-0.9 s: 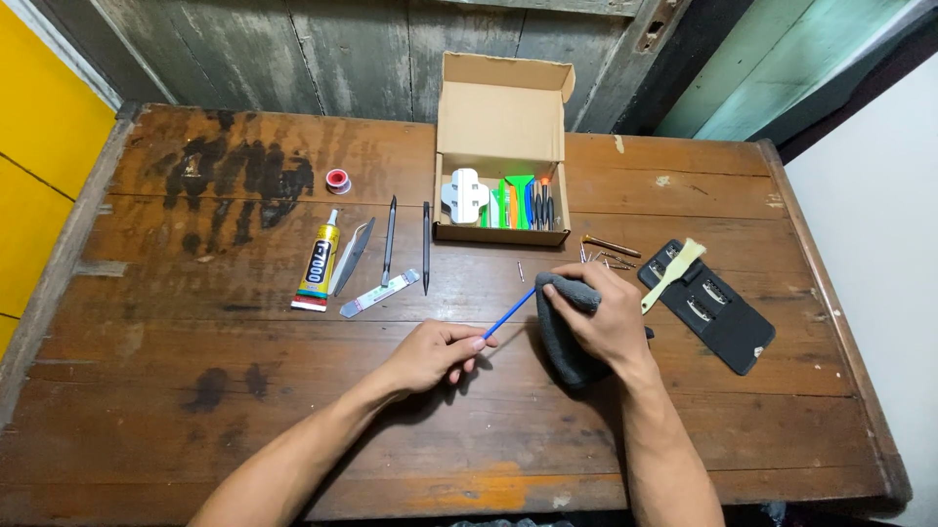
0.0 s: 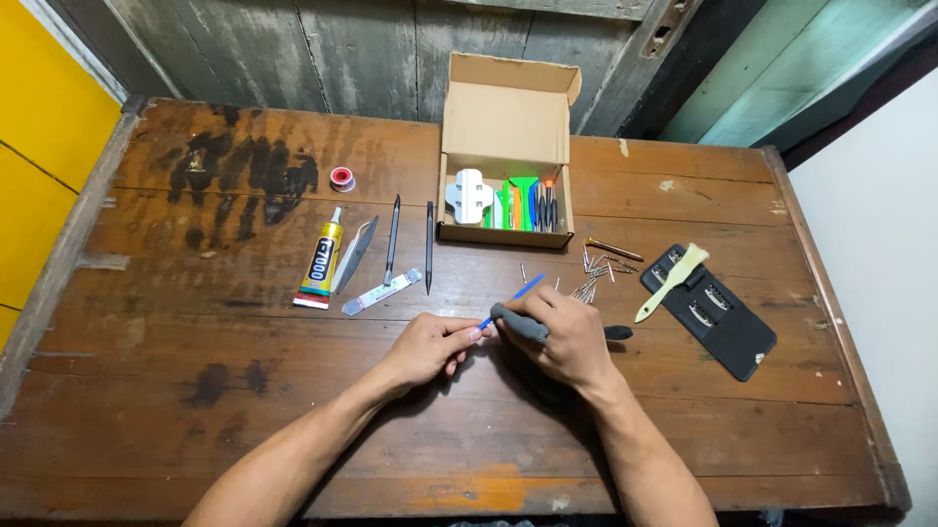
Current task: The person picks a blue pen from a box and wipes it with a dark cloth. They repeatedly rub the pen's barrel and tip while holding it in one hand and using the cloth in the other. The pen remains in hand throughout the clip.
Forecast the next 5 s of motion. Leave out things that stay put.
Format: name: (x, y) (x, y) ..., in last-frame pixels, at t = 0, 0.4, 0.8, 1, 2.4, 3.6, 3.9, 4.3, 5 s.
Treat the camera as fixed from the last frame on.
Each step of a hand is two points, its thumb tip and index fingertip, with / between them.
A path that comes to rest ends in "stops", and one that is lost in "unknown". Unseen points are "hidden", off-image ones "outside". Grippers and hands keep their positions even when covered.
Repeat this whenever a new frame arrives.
thin blue pen-like tool: (511, 302) (507, 303) (506, 303) (512, 301) (506, 299) (502, 306) (479, 321) (485, 314) (494, 295)
dark gray cloth: (531, 351) (545, 337) (560, 325) (517, 348) (558, 325) (558, 347) (522, 364) (520, 360) (545, 343)
left hand: (477, 336)/(485, 324) (476, 335)/(483, 324) (473, 331)/(481, 324) (473, 332)/(482, 326) (469, 322)/(480, 314) (462, 320)/(469, 316) (466, 325)/(476, 319) (467, 319)/(470, 318) (459, 310)/(465, 309)
right hand: (502, 324)/(506, 310) (526, 300)/(533, 289) (544, 290)/(551, 279) (497, 336)/(497, 318) (547, 289)/(554, 279) (533, 304)/(541, 290) (493, 327)/(498, 311) (502, 321)/(505, 306) (529, 288)/(533, 271)

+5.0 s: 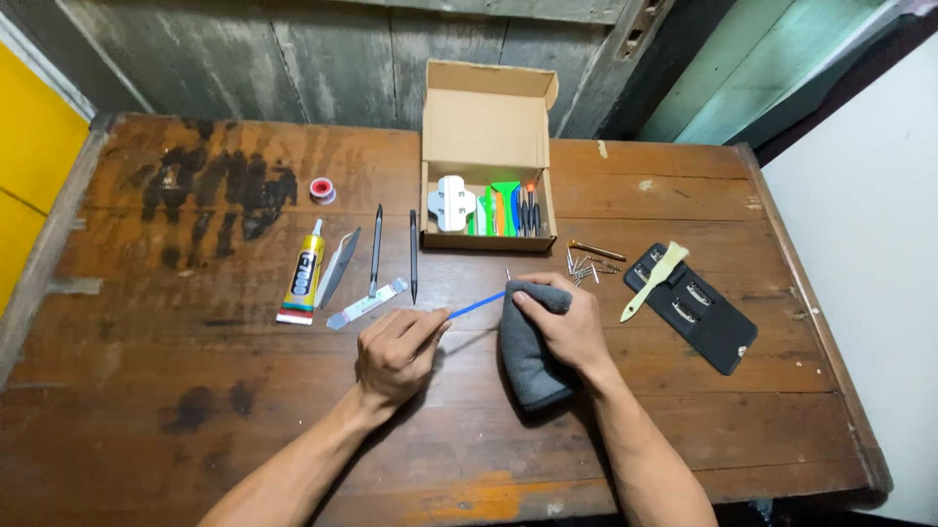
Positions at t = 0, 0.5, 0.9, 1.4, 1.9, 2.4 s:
dark gray cloth: (532, 348) (546, 335) (537, 333) (515, 345) (530, 332) (539, 326)
left hand: (445, 320)/(451, 319) (448, 321)/(459, 319) (447, 334)/(459, 323) stops
right hand: (515, 294)/(517, 276) (535, 285)/(539, 267) (528, 287)/(531, 270) (498, 305)/(503, 290) (516, 289)/(523, 278) (530, 282)/(539, 270)

